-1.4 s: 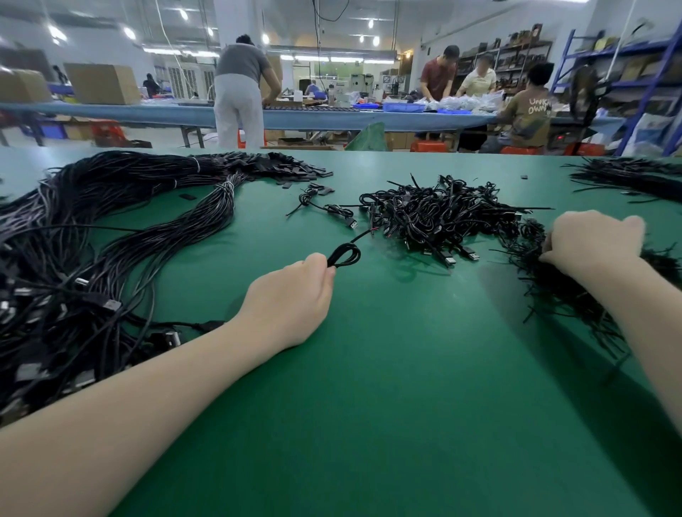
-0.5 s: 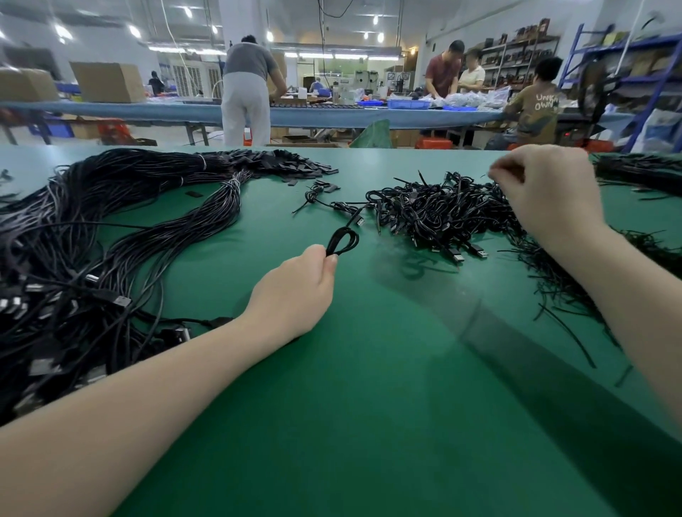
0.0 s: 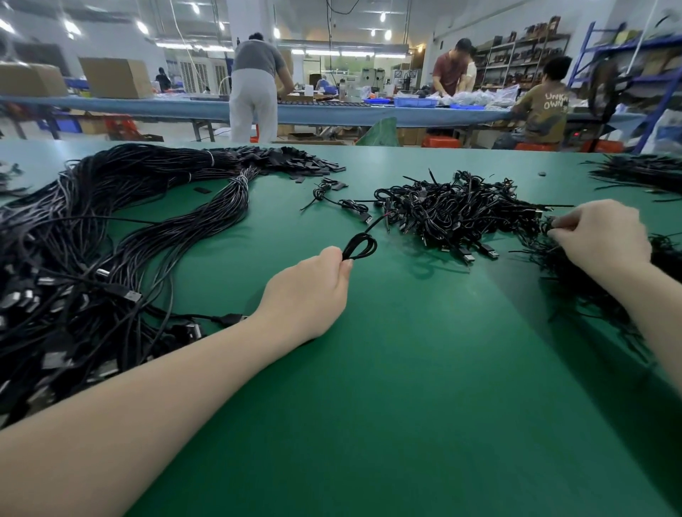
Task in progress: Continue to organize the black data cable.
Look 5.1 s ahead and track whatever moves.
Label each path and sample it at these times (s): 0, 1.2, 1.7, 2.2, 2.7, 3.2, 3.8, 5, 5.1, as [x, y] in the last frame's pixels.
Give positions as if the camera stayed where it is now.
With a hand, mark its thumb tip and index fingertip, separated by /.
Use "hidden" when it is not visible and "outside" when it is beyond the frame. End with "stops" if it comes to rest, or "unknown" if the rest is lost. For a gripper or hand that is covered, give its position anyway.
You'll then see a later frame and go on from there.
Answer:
black USB data cable: [353, 250] [366, 272] [367, 273] [405, 295] [361, 237] [361, 238] [380, 261] [363, 261] [364, 255]
black twist tie: hidden [366, 266] [367, 267] [406, 280] [366, 261] [361, 255] hidden hidden hidden
left hand: [345, 255]/[330, 279] [369, 276]/[352, 275] [373, 275]/[355, 280] [381, 293]/[361, 298] [358, 240]/[358, 244] [354, 240]/[359, 253] [359, 241]/[380, 274] [366, 235]/[382, 269] [359, 233]/[374, 260]
right hand: [555, 230]/[556, 228] [354, 251]/[352, 249] [358, 247]/[358, 248] [402, 281]/[409, 264] [365, 249]/[390, 245] [360, 252]/[357, 261] [388, 253]/[389, 263] [384, 239]/[376, 240] [387, 245]/[376, 241]

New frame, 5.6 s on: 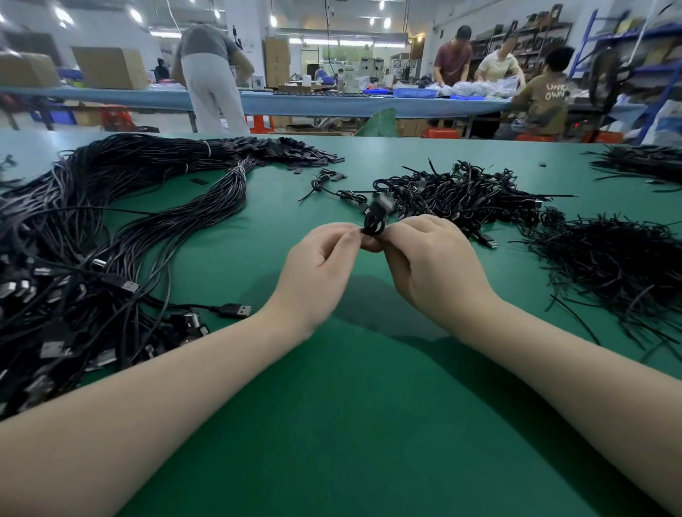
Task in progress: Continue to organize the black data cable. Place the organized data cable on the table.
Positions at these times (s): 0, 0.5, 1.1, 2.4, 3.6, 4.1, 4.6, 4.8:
black USB data cable: [374, 222] [369, 254] [366, 251] [461, 163] [426, 232] [427, 226] hidden hidden
black USB data cable: hidden hidden hidden hidden hidden hidden outside [395, 67]
left hand: [352, 232]/[380, 244] [356, 252]/[371, 226] [364, 232]/[355, 219] [196, 169]/[201, 168] unknown
right hand: [390, 238]/[386, 243] [387, 235]/[381, 236] [395, 227]/[386, 232] [470, 194]/[483, 162] [435, 232]/[425, 223] [435, 226]/[425, 215] [442, 100]/[466, 77] [393, 34]/[389, 84]

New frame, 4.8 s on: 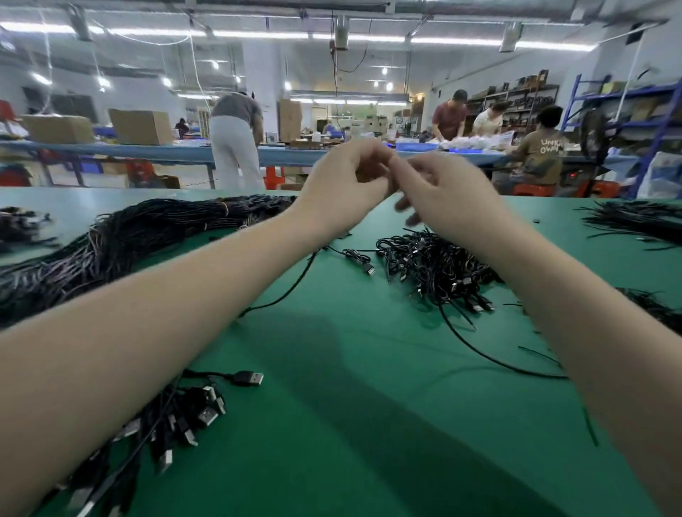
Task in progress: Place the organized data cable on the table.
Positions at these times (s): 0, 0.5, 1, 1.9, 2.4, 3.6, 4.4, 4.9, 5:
black USB data cable: [390, 173] [404, 233] [354, 294] [329, 294] [331, 235] [309, 239] [311, 244] [325, 255] [319, 249]
left hand: [397, 181]/[402, 172] [301, 250]/[308, 246] [338, 236]/[337, 234] [309, 197]/[339, 211] [314, 202]/[347, 220] [308, 222]/[333, 241] [305, 188]/[349, 203] [323, 217]/[356, 234] [311, 204]/[350, 216]
right hand: [387, 153]/[386, 184] [502, 191]/[510, 219] [346, 258]/[326, 268] [325, 282]/[322, 314] [344, 241]/[333, 272] [332, 256]/[325, 286] [327, 316]/[323, 348] [331, 269]/[321, 296] [321, 291]/[313, 320]

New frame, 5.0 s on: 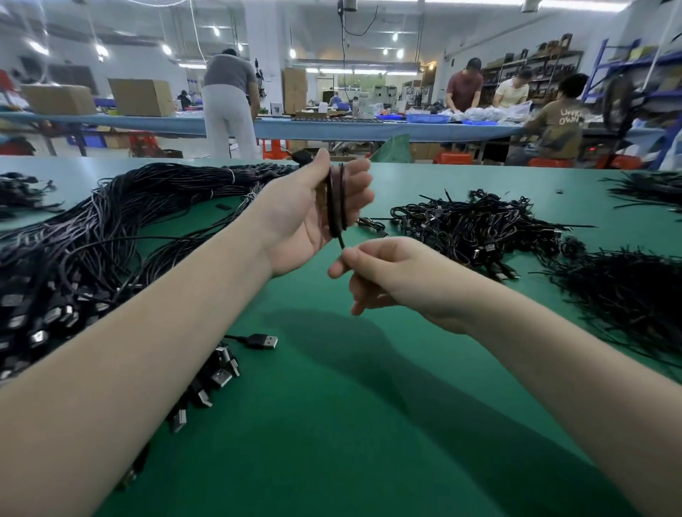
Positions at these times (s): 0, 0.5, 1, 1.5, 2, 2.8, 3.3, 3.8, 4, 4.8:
black USB data cable: [337, 203] [352, 238] [363, 237] [369, 225] [378, 235] [384, 285] [412, 257] [369, 266] [365, 252] [372, 272]
black twist tie: hidden hidden hidden hidden hidden [569, 389] [569, 389] [600, 392] [533, 346] [383, 288]
left hand: [328, 154]/[372, 167] [364, 195]/[372, 210] [374, 201]/[387, 216] [387, 200]/[401, 219] [386, 222]/[403, 231] [379, 282]/[365, 278] [419, 265]/[413, 296] [367, 272]/[344, 291] [363, 258]/[344, 283] [375, 278]/[363, 286]
right hand: [339, 249]/[331, 279] [367, 228]/[358, 241] [374, 218]/[349, 238] [352, 241]/[347, 248] [386, 245]/[389, 266] [381, 283]/[395, 297] [465, 218]/[465, 184] [550, 387]/[556, 382] [492, 336]/[497, 336] [379, 264]/[376, 262]

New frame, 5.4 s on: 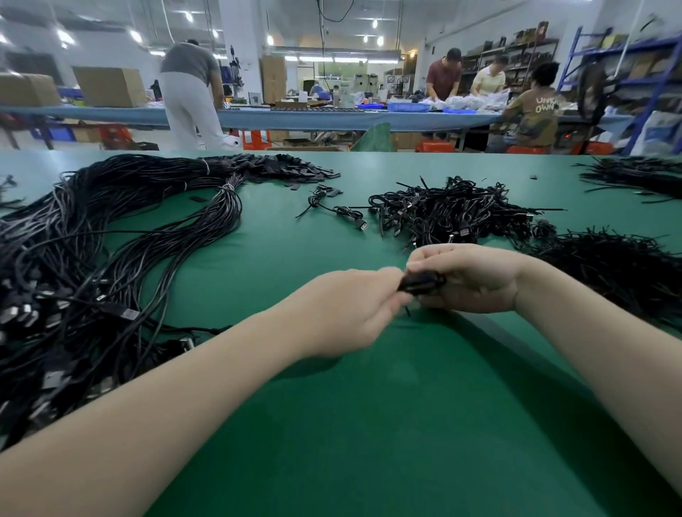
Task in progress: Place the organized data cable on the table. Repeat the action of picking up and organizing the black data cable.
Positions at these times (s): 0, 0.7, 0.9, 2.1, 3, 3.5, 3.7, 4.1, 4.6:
black USB data cable: [416, 282] [358, 240] [359, 244] [371, 241] [377, 248] [362, 257] [371, 252] [372, 258] [373, 252]
black twist tie: [406, 304] [361, 254] [361, 258] hidden hidden hidden hidden hidden hidden
left hand: [408, 293]/[383, 299] [352, 242]/[360, 252] [354, 245]/[360, 254] [351, 230]/[365, 264] [372, 253]/[386, 219] [365, 232]/[359, 226] [356, 243]/[374, 206] [357, 252]/[378, 225] [365, 254]/[368, 228]
right hand: [405, 277]/[408, 277] [361, 255]/[361, 264] [360, 261]/[362, 269] [376, 258]/[373, 262] [390, 254]/[384, 247] [388, 245]/[385, 251] [390, 246]/[389, 246] [391, 248]/[387, 246] [387, 244]/[383, 244]

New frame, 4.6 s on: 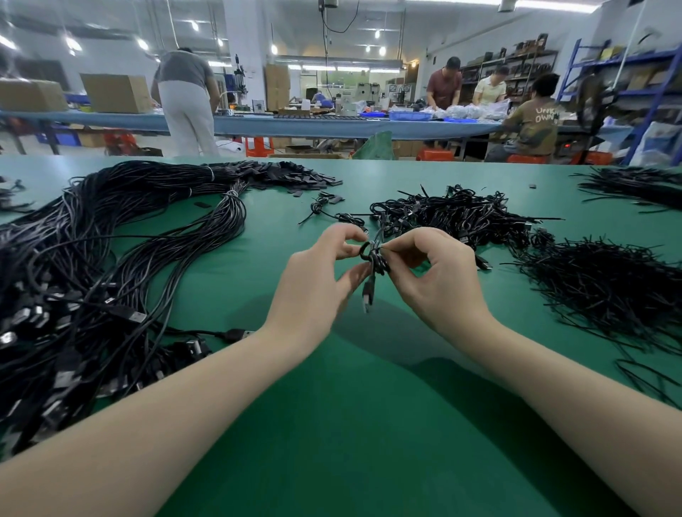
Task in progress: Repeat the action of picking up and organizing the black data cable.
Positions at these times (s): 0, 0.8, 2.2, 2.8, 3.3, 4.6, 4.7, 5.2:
black USB data cable: [375, 259] [374, 257] [460, 186] [460, 186] [460, 186] hidden hidden hidden
black USB data cable: hidden hidden hidden [186, 186] [171, 162] [348, 176] [357, 167] [327, 204]
left hand: [368, 261]/[371, 236] [356, 262]/[385, 240] [203, 238]/[189, 237] [188, 189]/[176, 194] [214, 69]/[213, 82] [337, 179]/[340, 178] [330, 177]/[334, 173] [297, 107]/[338, 139]
right hand: [389, 251]/[385, 251] [399, 251]/[395, 251] [410, 235]/[426, 195] [381, 257]/[374, 258] [384, 248]/[378, 224] [353, 174]/[361, 197] [375, 158]/[383, 177] [328, 205]/[313, 229]

